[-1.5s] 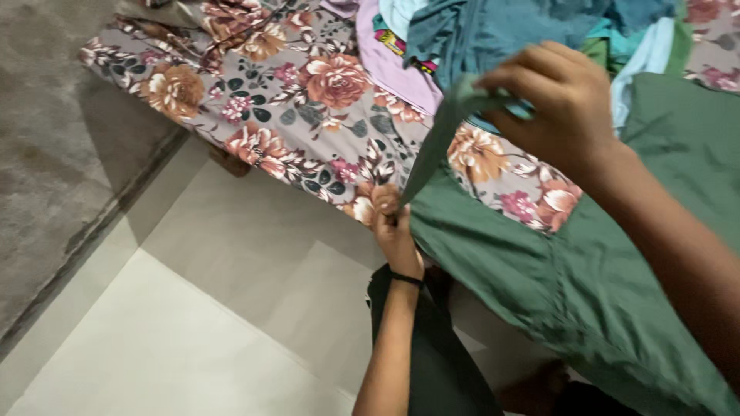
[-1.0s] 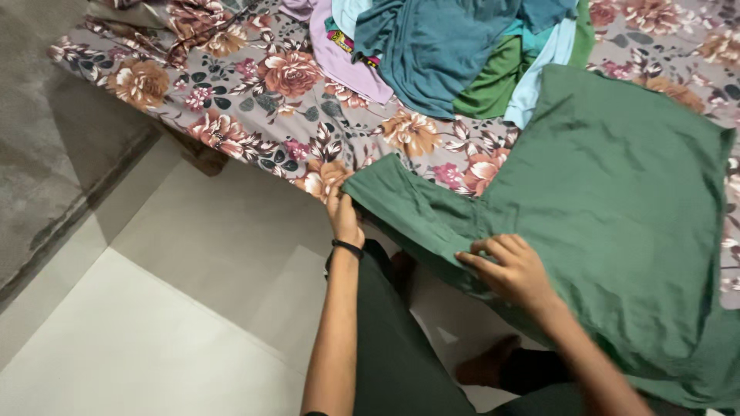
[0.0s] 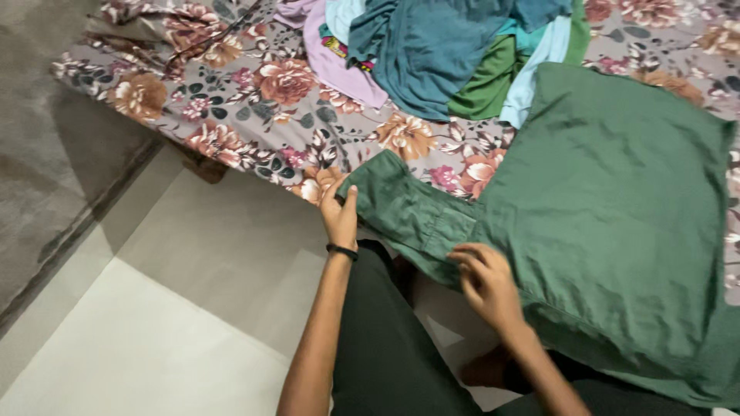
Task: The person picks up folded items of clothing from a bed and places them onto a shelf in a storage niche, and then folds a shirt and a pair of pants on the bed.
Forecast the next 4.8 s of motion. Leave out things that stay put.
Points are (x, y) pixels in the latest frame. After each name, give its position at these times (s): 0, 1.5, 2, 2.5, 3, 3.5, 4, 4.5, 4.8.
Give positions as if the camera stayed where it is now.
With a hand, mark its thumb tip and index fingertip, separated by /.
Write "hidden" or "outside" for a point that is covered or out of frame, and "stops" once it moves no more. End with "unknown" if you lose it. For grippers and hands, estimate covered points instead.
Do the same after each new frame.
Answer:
green button-up shirt: (601, 225) (640, 236) (617, 221) (627, 226) (649, 228) (643, 225) (616, 224) (621, 221) (575, 219)
left hand: (356, 186)/(354, 176) (538, 263)/(544, 242) (545, 111)/(526, 103) (610, 121)/(592, 99) (564, 254)/(564, 215) (574, 322)/(590, 277) (639, 315)/(656, 278) (645, 319)/(666, 279) (645, 314)/(668, 277)
right hand: (463, 270)/(453, 256) (541, 286)/(574, 265) (552, 286)/(563, 269) (584, 307)/(604, 284) (604, 317)/(628, 295) (680, 325)/(698, 316) outside (736, 185)/outside outside

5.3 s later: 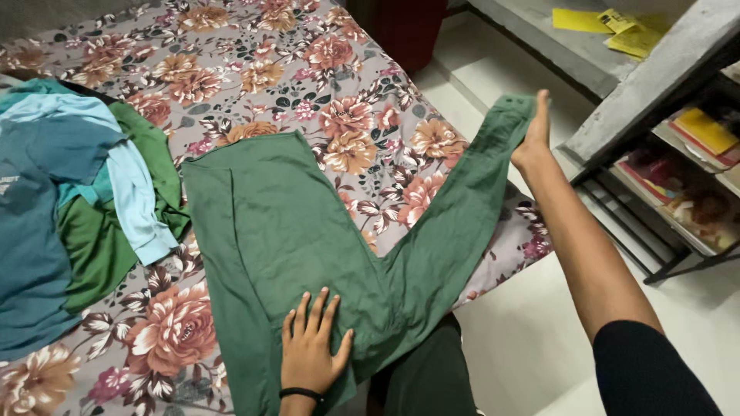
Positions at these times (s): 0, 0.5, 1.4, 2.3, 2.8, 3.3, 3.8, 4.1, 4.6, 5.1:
green button-up shirt: (306, 266) (307, 264) (297, 281) (295, 276) (292, 278) (290, 276) (281, 280) (261, 288) (256, 289) (275, 276)
left hand: (349, 333)/(335, 297) (350, 333)/(337, 297) (416, 340)/(404, 306) (408, 332)/(393, 302) (350, 312)/(332, 301) (337, 329)/(301, 305) (349, 335)/(321, 306) (284, 326)/(295, 303) (302, 349)/(279, 325) (302, 353)/(266, 327)
right hand: (535, 92)/(520, 96) (484, 230)/(459, 211) (445, 265)/(450, 256) (447, 277)/(445, 269) (353, 377)/(353, 357) (393, 335)/(405, 305) (390, 335)/(392, 325) (312, 383)/(310, 363) (322, 310)/(326, 300) (280, 169)/(293, 162)

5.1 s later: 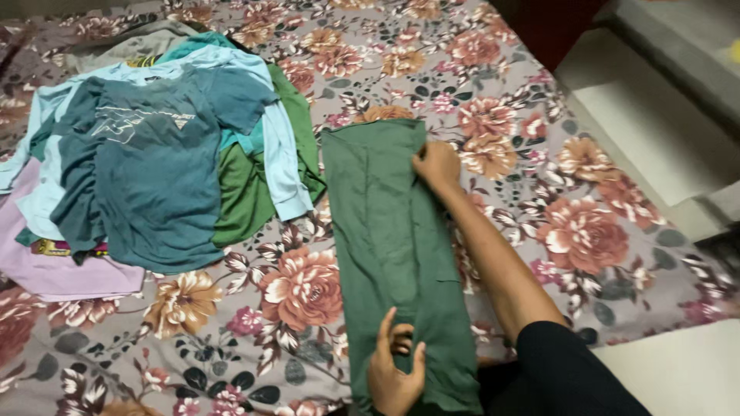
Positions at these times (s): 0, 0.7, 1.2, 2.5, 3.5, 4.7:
green button-up shirt: (395, 260) (394, 256) (402, 256) (400, 281) (445, 398) (407, 277)
left hand: (422, 345)/(392, 309) (421, 343)/(409, 316) (420, 343)/(409, 319) (362, 412)/(381, 369) outside (383, 381)/(374, 334)
right hand: (412, 156)/(425, 152) (409, 153)/(407, 148) (413, 151)/(420, 149) (488, 385)/(477, 353) outside (477, 348)/(473, 309)

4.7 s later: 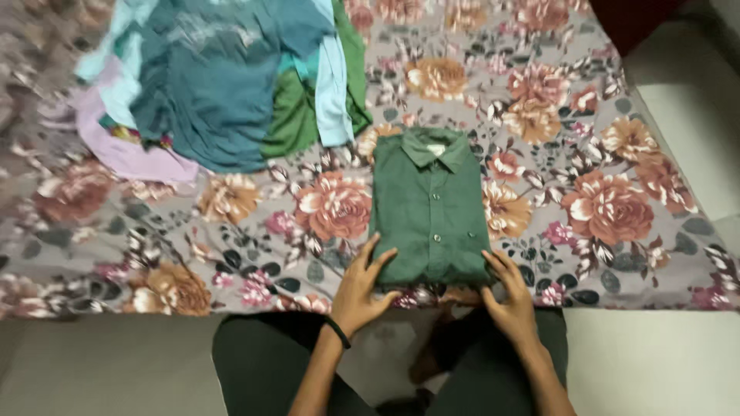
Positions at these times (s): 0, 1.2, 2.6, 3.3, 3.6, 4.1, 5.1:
green button-up shirt: (430, 210) (435, 251) (472, 300) (559, 166) (512, 15) (438, 59) (433, 60)
left hand: (392, 292)/(392, 249) (384, 218)/(373, 219) (468, 342)/(473, 287) (398, 213)/(386, 188) (398, 211)/(384, 182) (394, 212)/(381, 185) (399, 218)/(389, 199)
right hand: (482, 286)/(485, 251) (477, 214)/(489, 204) (522, 316)/(490, 295) (627, 188)/(579, 158) (566, 25)/(529, 14) (474, 69)/(459, 66) (297, 60)/(296, 42)

